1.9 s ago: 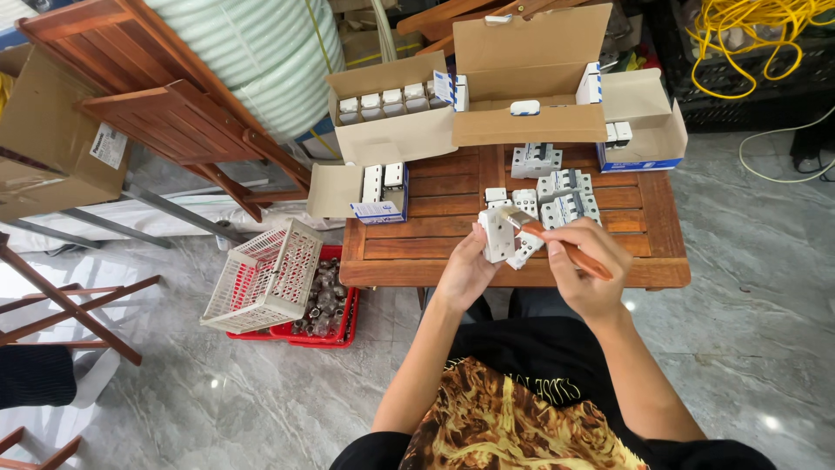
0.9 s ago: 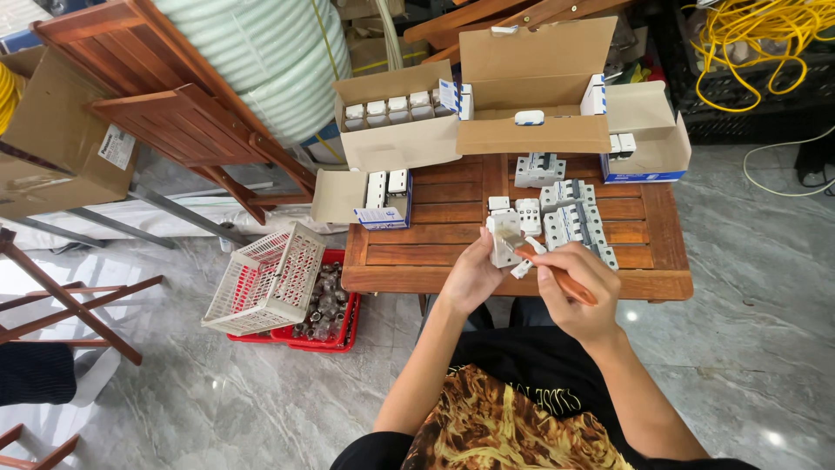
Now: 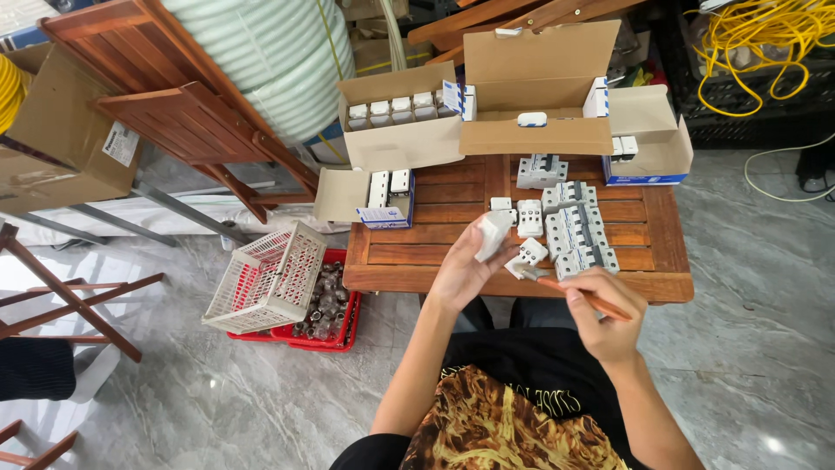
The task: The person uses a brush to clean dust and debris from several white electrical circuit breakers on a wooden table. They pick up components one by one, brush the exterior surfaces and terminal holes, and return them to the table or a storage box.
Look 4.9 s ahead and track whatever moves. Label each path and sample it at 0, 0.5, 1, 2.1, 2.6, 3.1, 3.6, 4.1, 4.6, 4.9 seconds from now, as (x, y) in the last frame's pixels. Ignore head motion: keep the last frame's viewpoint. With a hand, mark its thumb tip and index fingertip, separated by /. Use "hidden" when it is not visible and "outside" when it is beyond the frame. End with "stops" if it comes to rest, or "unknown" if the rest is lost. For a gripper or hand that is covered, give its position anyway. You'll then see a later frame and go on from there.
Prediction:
orange-handled paintbrush: (574, 291) (582, 267) (580, 268) (552, 287) (551, 287) (546, 285) (551, 283) (550, 284) (536, 300) (532, 293)
left hand: (477, 225)/(497, 214) (495, 250)/(491, 221) (491, 257)/(482, 223) (477, 239)/(490, 220) (474, 236)/(488, 218) (471, 232)/(483, 213) (467, 225)/(486, 215) (465, 222)/(488, 216) (461, 218)/(484, 207) (461, 223)/(473, 204)
right hand: (567, 287)/(560, 290) (580, 260)/(570, 264) (578, 262)/(566, 262) (544, 281)/(534, 286) (545, 280)/(535, 285) (540, 280)/(528, 284) (546, 281)/(533, 280) (542, 279)/(534, 282) (527, 294)/(521, 297) (526, 287)/(520, 290)

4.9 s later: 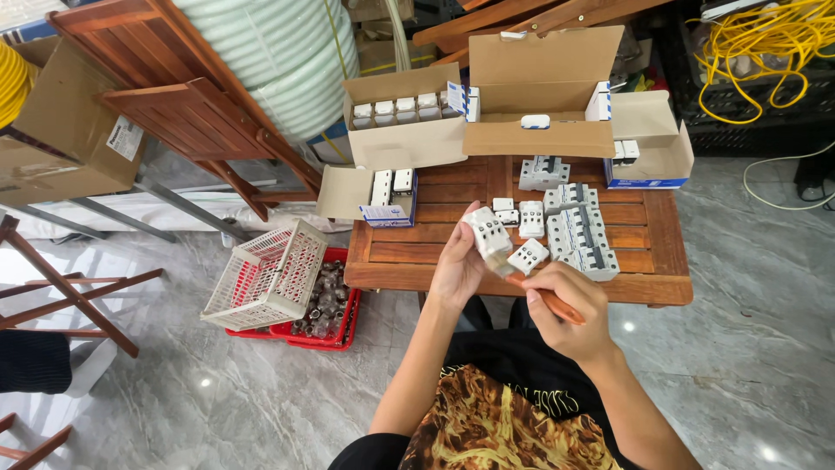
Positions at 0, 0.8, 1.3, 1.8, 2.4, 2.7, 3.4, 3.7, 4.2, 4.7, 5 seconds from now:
orange-handled paintbrush: (535, 290) (527, 293) (560, 275) (569, 271) (568, 271) (532, 289) (540, 286) (575, 264) (557, 277) (545, 281) (577, 262)
white circuit breaker: (488, 234) (489, 233) (490, 232) (490, 237) (491, 237) (498, 232) (500, 235) (498, 239) (500, 242) (503, 244) (503, 249)
left hand: (464, 222)/(476, 203) (466, 223)/(479, 204) (467, 223)/(479, 202) (469, 227)/(482, 207) (472, 227)/(484, 206) (479, 226)/(490, 205) (483, 229)/(491, 206) (481, 229)/(492, 206) (484, 232)/(493, 210) (491, 239)/(499, 215) (490, 243)/(498, 220)
right hand: (528, 284)/(522, 287) (524, 291)/(516, 292) (555, 271)/(547, 274) (564, 263)/(555, 267) (564, 262)/(555, 266) (527, 282)/(520, 286) (533, 280)/(524, 282) (573, 258)/(562, 262) (556, 273)/(543, 276) (539, 274)/(528, 278) (578, 254)/(564, 257)

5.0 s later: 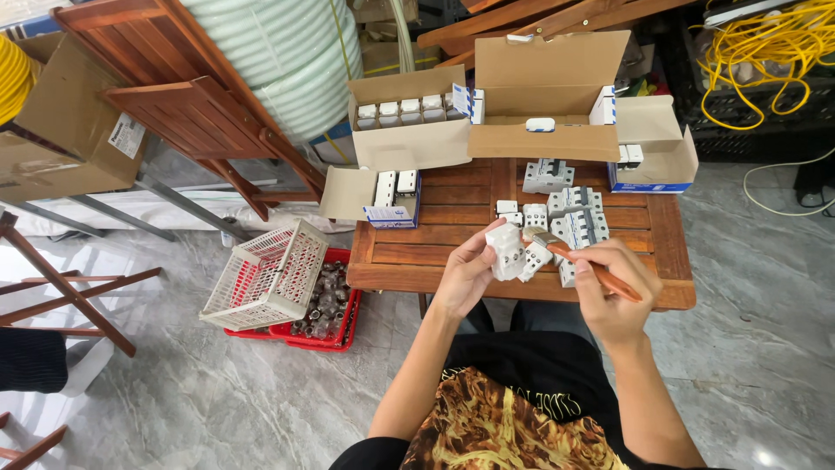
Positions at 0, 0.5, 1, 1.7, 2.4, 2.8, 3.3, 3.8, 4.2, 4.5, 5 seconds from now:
orange-handled paintbrush: (582, 264) (584, 258) (575, 267) (559, 302) (554, 270) (560, 293) (549, 291) (555, 289) (599, 263) (536, 302) (560, 283)
white circuit breaker: (506, 251) (506, 250) (504, 248) (493, 239) (506, 237) (498, 231) (499, 228) (502, 229) (496, 229) (498, 230) (488, 231)
left hand: (493, 244)/(501, 221) (497, 250)/(500, 221) (487, 240)/(500, 218) (475, 227)/(496, 208) (493, 232)/(502, 208) (482, 223)/(488, 201) (483, 222)/(487, 208) (483, 219)/(498, 208) (474, 218)/(493, 207) (478, 216)/(495, 205) (468, 222)/(485, 209)
right hand: (584, 255)/(569, 258) (588, 251)/(574, 255) (574, 260)/(560, 263) (556, 292)/(548, 299) (551, 266)/(541, 268) (555, 285)/(547, 290) (545, 286)/(535, 290) (551, 286)/(540, 286) (595, 260)/(586, 262) (530, 298)/(522, 299) (556, 280)/(548, 282)

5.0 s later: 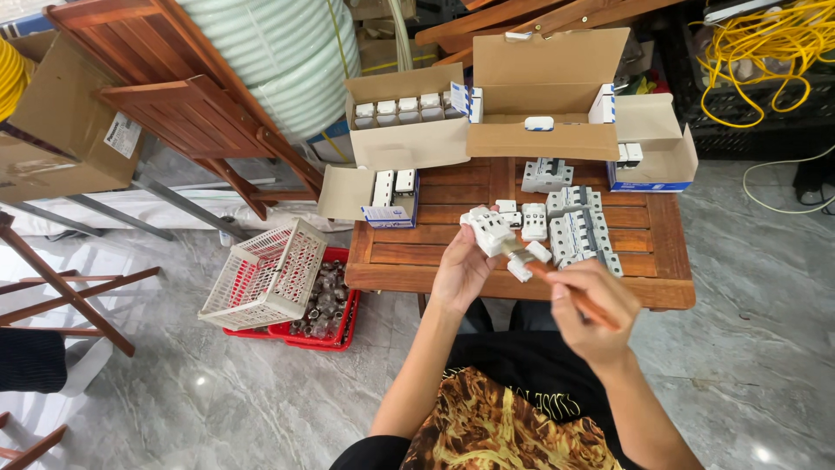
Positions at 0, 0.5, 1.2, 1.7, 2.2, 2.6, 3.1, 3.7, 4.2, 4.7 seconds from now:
orange-handled paintbrush: (560, 285) (578, 260) (559, 255) (600, 290) (593, 287) (615, 294) stops
white circuit breaker: (488, 231) (494, 245) (500, 238) (477, 219) (443, 165) (423, 94) (452, 92) (459, 102) (461, 113) (458, 111)
left hand: (467, 223)/(485, 210) (479, 234)/(493, 210) (483, 221)/(497, 198) (492, 246)/(470, 187) (461, 181)/(448, 149) (439, 101)/(427, 92) (457, 108)/(453, 87) (459, 116)/(459, 98) (458, 122)/(462, 106) (441, 123)/(450, 113)
right hand: (556, 282)/(548, 284) (574, 251)/(565, 252) (554, 248)/(544, 253) (599, 285)/(588, 282) (596, 281)/(580, 282) (621, 284)/(605, 287) (624, 292)/(609, 293) (619, 287)/(605, 290) (623, 290)/(609, 293) (625, 288)/(612, 290)

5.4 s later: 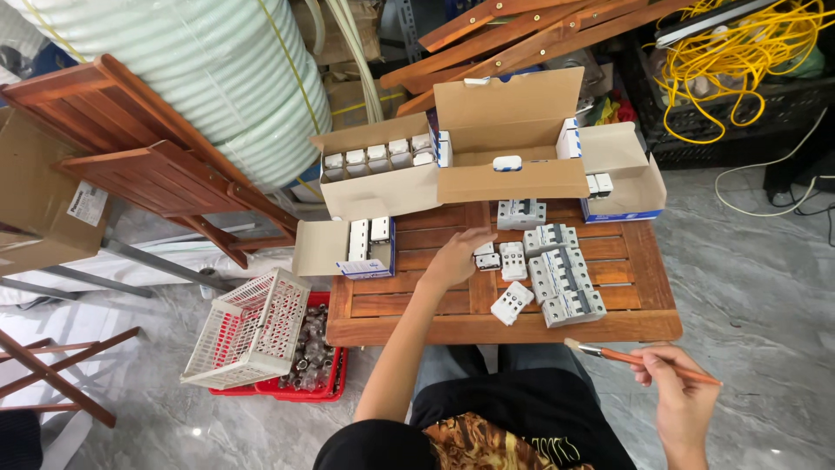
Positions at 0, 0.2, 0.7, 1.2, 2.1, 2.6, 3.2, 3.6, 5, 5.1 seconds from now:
orange-handled paintbrush: (639, 362) (648, 372) (615, 332) (586, 331) (569, 318) (566, 313) (573, 313) (560, 322) (557, 329) (560, 346)
small black-and-white circuit breaker: (484, 248) (473, 251) (467, 280) (469, 308) (469, 305) (470, 312) (470, 308) (468, 309) stops
left hand: (459, 260)/(497, 235) (466, 261)/(483, 241) (473, 289)/(467, 269) (474, 318)/(469, 285) (477, 326)/(470, 288) (481, 329)/(469, 293) (484, 322)/(471, 292) (478, 323)/(472, 296) (476, 324)/(472, 296) (465, 322)/(464, 293)
right hand: (648, 354)/(636, 355) (655, 365)/(642, 364) (621, 329)/(609, 327) (589, 338)/(585, 325) (562, 320)/(556, 317) (560, 307)/(557, 313) (557, 310)/(555, 316) (550, 322)/(547, 324) (545, 330)/(539, 330) (548, 342)/(544, 350)

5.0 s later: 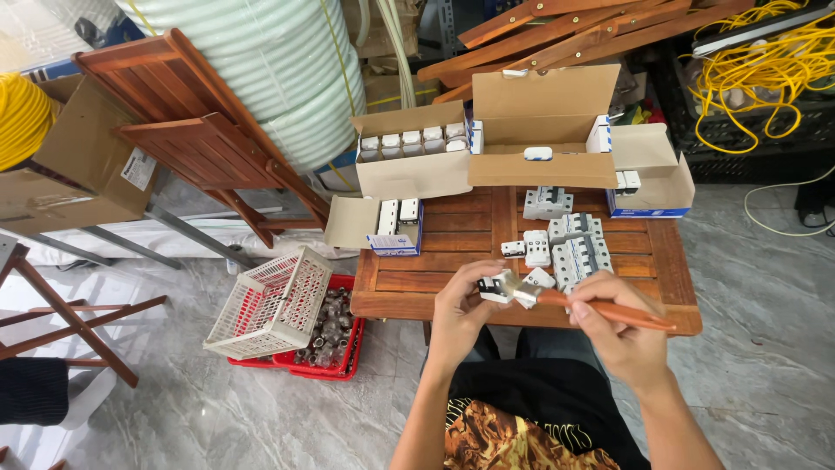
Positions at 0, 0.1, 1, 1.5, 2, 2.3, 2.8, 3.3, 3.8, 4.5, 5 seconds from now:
orange-handled paintbrush: (587, 305) (589, 322) (591, 322) (600, 312) (582, 322) (623, 303) (599, 326) (611, 326) (584, 321) (559, 286) (558, 301)
small black-and-white circuit breaker: (496, 287) (491, 283) (494, 282) (495, 281) (500, 283) (497, 281) (497, 278) (488, 280) (492, 269) stops
left hand: (504, 301)/(503, 272) (493, 299)/(496, 269) (499, 297)/(499, 268) (501, 298)/(498, 266) (512, 297)/(503, 261) (509, 295)/(495, 264) (511, 296)/(499, 263) (477, 287)/(485, 257) (481, 267)/(489, 248) (487, 257)/(492, 241) (489, 263)/(492, 251)
right hand: (575, 306)/(569, 306) (577, 318)/(573, 326) (577, 320)/(575, 327) (587, 308)/(582, 314) (570, 324)/(566, 320) (614, 298)/(614, 287) (587, 325)/(584, 321) (607, 331)/(602, 318) (577, 325)/(565, 322) (557, 288)/(552, 284) (554, 302)/(547, 301)

